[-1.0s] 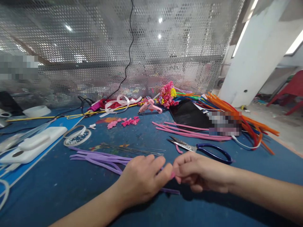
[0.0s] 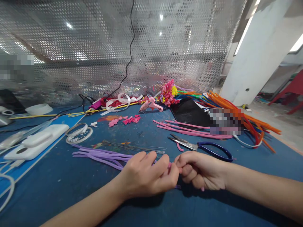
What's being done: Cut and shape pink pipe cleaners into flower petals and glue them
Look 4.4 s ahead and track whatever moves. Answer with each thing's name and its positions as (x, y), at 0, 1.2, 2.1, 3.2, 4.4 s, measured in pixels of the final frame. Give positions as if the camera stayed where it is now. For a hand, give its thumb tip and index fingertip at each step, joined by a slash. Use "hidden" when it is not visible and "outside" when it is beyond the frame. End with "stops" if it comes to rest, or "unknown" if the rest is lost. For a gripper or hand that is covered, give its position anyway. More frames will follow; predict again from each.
pink pipe cleaner: (174, 166) (159, 121) (157, 122) (155, 125) (161, 120)
blue-handled scissors: (199, 148) (197, 149) (173, 152) (169, 155) (193, 158)
small pink pipe cleaner petal: hidden hidden hidden (154, 138) (118, 126)
left hand: (166, 168)/(173, 168) (152, 143)/(152, 138) (150, 142)/(150, 142) (149, 142)/(150, 142) (112, 124)/(116, 124)
right hand: (180, 169)/(185, 166) (213, 155)/(204, 149) (161, 156)/(179, 162) (155, 155)/(174, 166) (172, 127)/(167, 127)

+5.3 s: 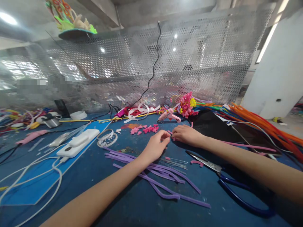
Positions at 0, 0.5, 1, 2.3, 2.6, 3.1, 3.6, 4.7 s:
pink pipe cleaner: (171, 134) (177, 137) (181, 136) (179, 146) (178, 140) (178, 139) (182, 145) (177, 143)
left hand: (171, 139)/(172, 138) (173, 140)/(177, 134) (174, 140)/(177, 135) (178, 145)/(174, 141) (175, 144)/(171, 140) (176, 146)/(176, 139) (179, 148)/(182, 142) (174, 143)/(174, 140)
right hand: (174, 138)/(173, 137) (182, 141)/(180, 141) (182, 137)/(181, 138) (180, 144)/(180, 146) (182, 141)/(179, 141) (183, 140)/(180, 140) (184, 143)/(182, 144) (177, 139)/(177, 146)

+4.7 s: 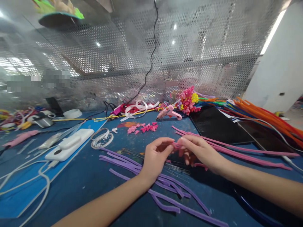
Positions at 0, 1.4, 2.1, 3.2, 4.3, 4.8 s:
pink pipe cleaner: (178, 146) (179, 146) (180, 154) (201, 165) (195, 153) (196, 154)
left hand: (175, 147)/(175, 143) (175, 146)/(175, 143) (170, 158)/(178, 155) (177, 155)/(177, 165) (181, 152)/(179, 163) (182, 153)/(180, 164)
right hand: (179, 141)/(178, 149) (178, 145)/(178, 149) (178, 155)/(183, 162) (181, 155)/(181, 153) (201, 107)/(203, 106) (202, 107)/(207, 104)

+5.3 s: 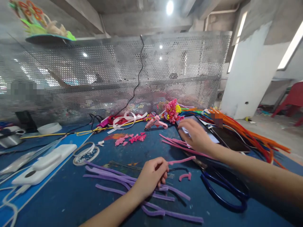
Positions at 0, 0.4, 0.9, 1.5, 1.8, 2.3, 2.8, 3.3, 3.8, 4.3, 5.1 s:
pink pipe cleaner: (181, 161) (169, 163) (166, 160) (167, 160) (167, 160) (167, 161) (167, 161) (166, 159) (166, 160) (168, 164) (181, 177)
left hand: (169, 163)/(169, 173) (168, 164)/(171, 171) (167, 161)/(168, 161) (165, 157)/(166, 158) (165, 157)/(166, 159) (165, 158)/(165, 159) (165, 160)/(164, 159) (162, 155)/(162, 156) (163, 155)/(162, 158) (168, 163)/(166, 161) (169, 163)/(160, 159)
right hand: (181, 132)/(177, 130) (169, 164)/(169, 166) (168, 163)/(171, 169) (169, 162)/(170, 166) (169, 162)/(169, 167) (169, 164)/(170, 169) (168, 164)/(169, 170) (168, 163)/(169, 168) (169, 164)/(170, 169) (168, 166)/(170, 171) (169, 165)/(175, 179)

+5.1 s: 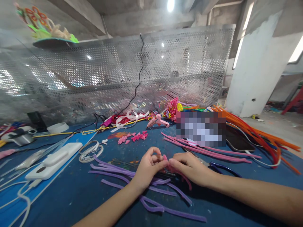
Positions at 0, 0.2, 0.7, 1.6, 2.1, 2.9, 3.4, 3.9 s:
pink pipe cleaner: (181, 174) (180, 179) (184, 184) (185, 184) (182, 184) (176, 189) (179, 182) (181, 177)
left hand: (169, 161)/(160, 157) (172, 167)/(159, 161) (174, 174)/(160, 167) (175, 174)/(161, 164) (173, 169)/(160, 161) (168, 166)/(162, 161) (170, 161)/(162, 158) (168, 158)/(167, 164)
right hand: (169, 162)/(175, 176) (166, 168)/(175, 171) (167, 169)/(174, 173) (166, 167)/(175, 173) (167, 162)/(172, 170) (167, 162)/(175, 170) (168, 160)/(172, 165) (172, 160)/(174, 164)

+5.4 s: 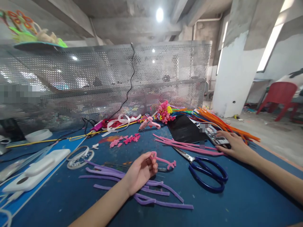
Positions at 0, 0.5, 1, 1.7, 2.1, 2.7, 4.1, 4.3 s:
pink pipe cleaner: (164, 161) (161, 158) (146, 149) (146, 146) (148, 145) (146, 151) (150, 147) (150, 147)
left hand: (152, 153)/(152, 157) (154, 156)/(152, 160) (146, 164)/(147, 166) (146, 162)/(147, 162) (147, 166)/(149, 164) (147, 162)/(147, 164) (148, 161)/(147, 162) (149, 159)/(144, 159)
right hand: (217, 146)/(215, 135) (202, 150)/(197, 141) (150, 161)/(145, 159) (150, 161)/(146, 162) (149, 161)/(148, 164) (148, 163)/(147, 165) (153, 160)/(153, 162) (152, 158)/(152, 160)

